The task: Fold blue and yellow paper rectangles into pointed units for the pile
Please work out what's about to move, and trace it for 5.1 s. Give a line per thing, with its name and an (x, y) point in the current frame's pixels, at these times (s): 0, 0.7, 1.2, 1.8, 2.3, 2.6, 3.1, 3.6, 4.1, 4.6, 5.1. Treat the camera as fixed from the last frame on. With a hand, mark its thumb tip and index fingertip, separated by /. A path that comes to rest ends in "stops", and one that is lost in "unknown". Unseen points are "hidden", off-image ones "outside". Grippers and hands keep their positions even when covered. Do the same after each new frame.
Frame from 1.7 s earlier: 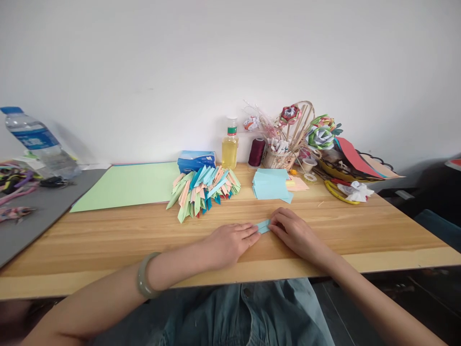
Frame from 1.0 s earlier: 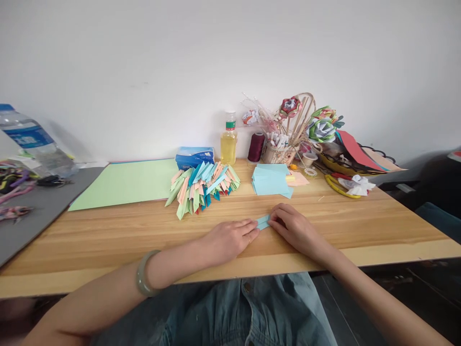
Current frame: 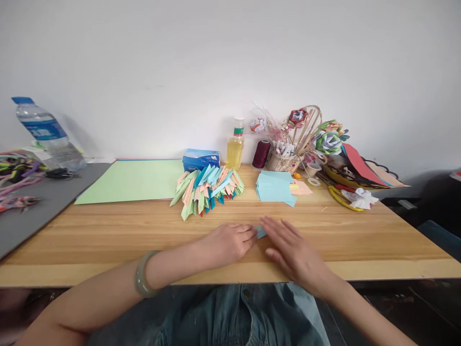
light blue folded paper unit: (260, 232) (260, 232) (262, 231) (261, 231) (261, 229) (260, 229) (261, 229) (266, 228) (254, 230) (254, 230) (251, 226)
left hand: (248, 244)/(256, 237) (242, 246)/(248, 242) (243, 236)/(253, 237) (261, 245)/(252, 238) (255, 228)/(255, 233) (251, 225)/(254, 229) (253, 229)/(259, 228) (251, 230)/(265, 232) (240, 232)/(255, 238) (227, 233)/(237, 243) (247, 227)/(246, 227)
right hand: (267, 249)/(258, 226) (277, 257)/(268, 224) unknown

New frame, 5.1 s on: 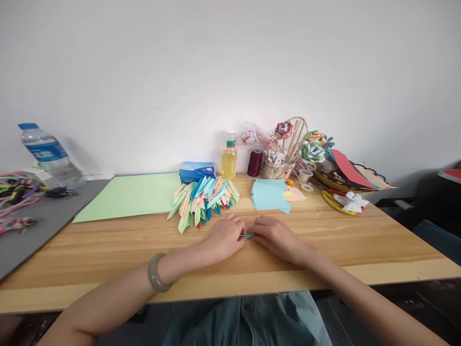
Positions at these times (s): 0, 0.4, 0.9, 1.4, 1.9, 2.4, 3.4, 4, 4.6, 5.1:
light blue folded paper unit: (247, 235) (250, 226) (254, 226) (249, 220) (246, 223) (247, 227) (228, 200) (215, 197) (207, 199) (207, 199)
left hand: (243, 236)/(242, 236) (246, 223)/(247, 222) (245, 221)/(245, 221) (243, 217)/(242, 218) (249, 226)/(244, 226) (245, 228)/(243, 232) (216, 200)/(219, 206) (210, 184)/(211, 192) (236, 214)/(232, 223) (237, 218)/(236, 221)
right hand: (253, 234)/(247, 237) (248, 220)/(247, 226) (251, 222)/(249, 229) (250, 222)/(249, 227) (248, 225)/(250, 232) (244, 231)/(245, 235) (264, 208)/(267, 217) (273, 203)/(268, 195) (270, 202)/(266, 194) (274, 190)/(268, 194)

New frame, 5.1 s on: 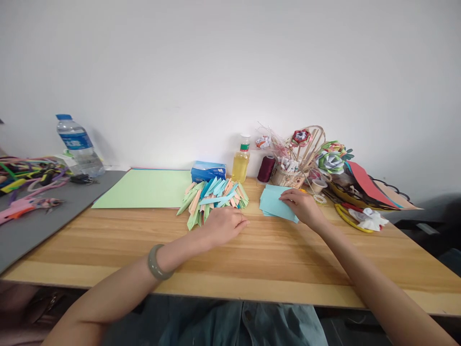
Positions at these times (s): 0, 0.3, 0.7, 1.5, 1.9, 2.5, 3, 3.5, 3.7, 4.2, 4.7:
light blue paper rectangle: (278, 203) (273, 222) (269, 245) (264, 245) (263, 247) (265, 247) (264, 249) (263, 246) (261, 245) (251, 212) (249, 212)
left hand: (246, 221)/(245, 225) (257, 247)/(266, 214) (253, 245)/(246, 247) (251, 242)/(252, 236) (247, 243)/(248, 238) (245, 243)/(247, 242) (253, 247)/(252, 240) (252, 249)/(249, 251) (251, 251)/(250, 252) (253, 218)/(253, 229) (257, 219)/(251, 227)
right hand: (285, 198)/(278, 202) (278, 210)/(276, 209) (276, 237)/(272, 231) (280, 246)/(279, 244) (281, 247)/(282, 236) (282, 248)/(283, 240) (285, 249)/(283, 242) (278, 241)/(280, 247) (271, 233)/(275, 236) (255, 206)/(255, 197) (254, 211)/(254, 216)

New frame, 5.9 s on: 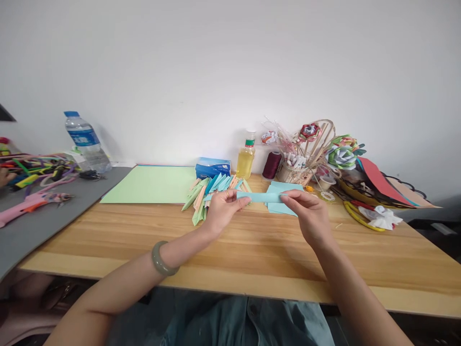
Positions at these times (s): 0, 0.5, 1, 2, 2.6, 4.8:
light blue paper rectangle: (260, 197) (261, 197) (264, 198) (268, 197) (265, 224) (260, 231)
left hand: (251, 198)/(247, 201) (250, 195)/(243, 205) (250, 197)/(245, 208) (246, 194)/(245, 192) (247, 230)/(248, 233) unknown
right hand: (281, 197)/(281, 199) (284, 198)/(283, 200) (287, 198)/(288, 198) (292, 196)/(292, 198) (276, 213)/(277, 217) (280, 247)/(269, 223)

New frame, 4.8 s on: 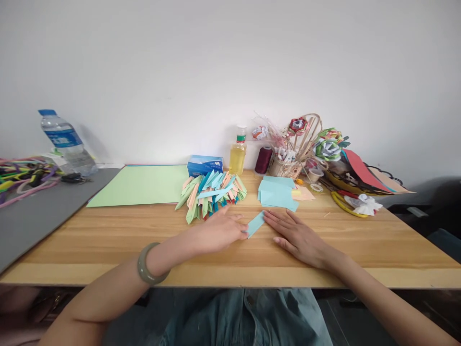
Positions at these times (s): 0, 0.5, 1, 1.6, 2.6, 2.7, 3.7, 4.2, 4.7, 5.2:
light blue paper rectangle: (254, 225) (259, 220) (254, 225) (256, 224) (262, 218) (263, 218) (255, 223) (258, 220) stops

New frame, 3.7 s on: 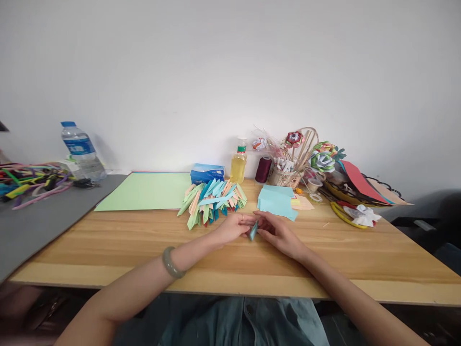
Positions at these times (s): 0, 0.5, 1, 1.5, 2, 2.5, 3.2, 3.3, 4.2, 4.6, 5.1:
left hand: (253, 231)/(262, 219) (251, 237)/(264, 222) (251, 236)/(264, 223) (250, 236)/(264, 225) (254, 234)/(256, 226) (248, 235)/(251, 233) (246, 236)/(250, 235) (246, 239)/(247, 242) (242, 252)/(247, 248) stops
right hand: (258, 230)/(251, 215) (258, 236)/(247, 230) (255, 238)/(248, 236) (256, 238)/(249, 237) (262, 239)/(258, 241) (259, 243)/(256, 243) (257, 244)/(256, 245) (257, 245)/(256, 246) (260, 242)/(259, 246) (260, 241)/(259, 246) (268, 247)/(255, 249)

